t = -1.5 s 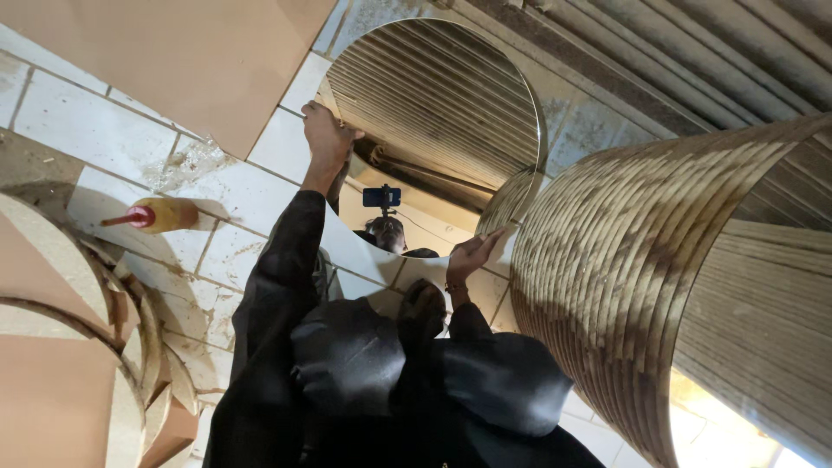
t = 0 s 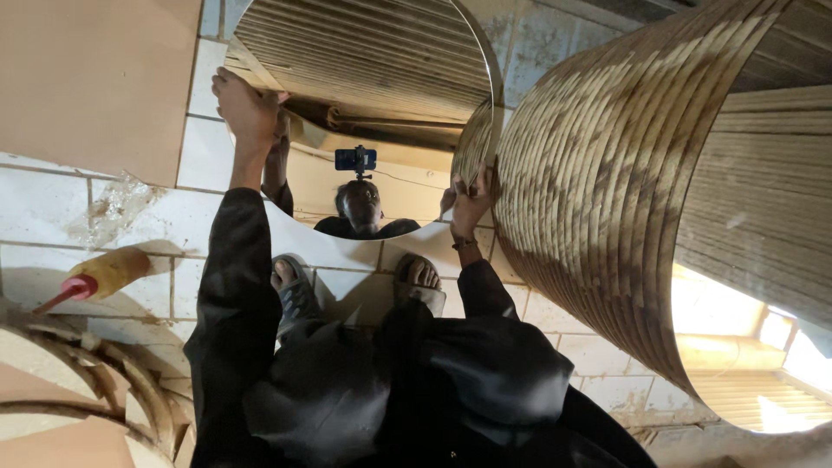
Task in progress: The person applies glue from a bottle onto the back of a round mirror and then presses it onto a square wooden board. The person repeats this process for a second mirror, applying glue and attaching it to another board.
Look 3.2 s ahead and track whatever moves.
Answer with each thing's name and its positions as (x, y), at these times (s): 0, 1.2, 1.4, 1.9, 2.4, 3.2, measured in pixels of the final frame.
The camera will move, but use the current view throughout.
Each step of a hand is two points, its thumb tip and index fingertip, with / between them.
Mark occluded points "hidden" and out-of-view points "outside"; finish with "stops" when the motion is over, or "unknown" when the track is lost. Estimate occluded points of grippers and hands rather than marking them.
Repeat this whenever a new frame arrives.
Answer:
left hand: (292, 78)/(217, 50) (363, 221)/(352, 186) (402, 247)/(394, 206) (397, 238)/(397, 207) (398, 240)/(396, 204) (398, 237)/(404, 199)
right hand: (453, 158)/(489, 137) (386, 10)/outside outside (383, 6)/outside (349, 19)/outside (363, 20)/outside

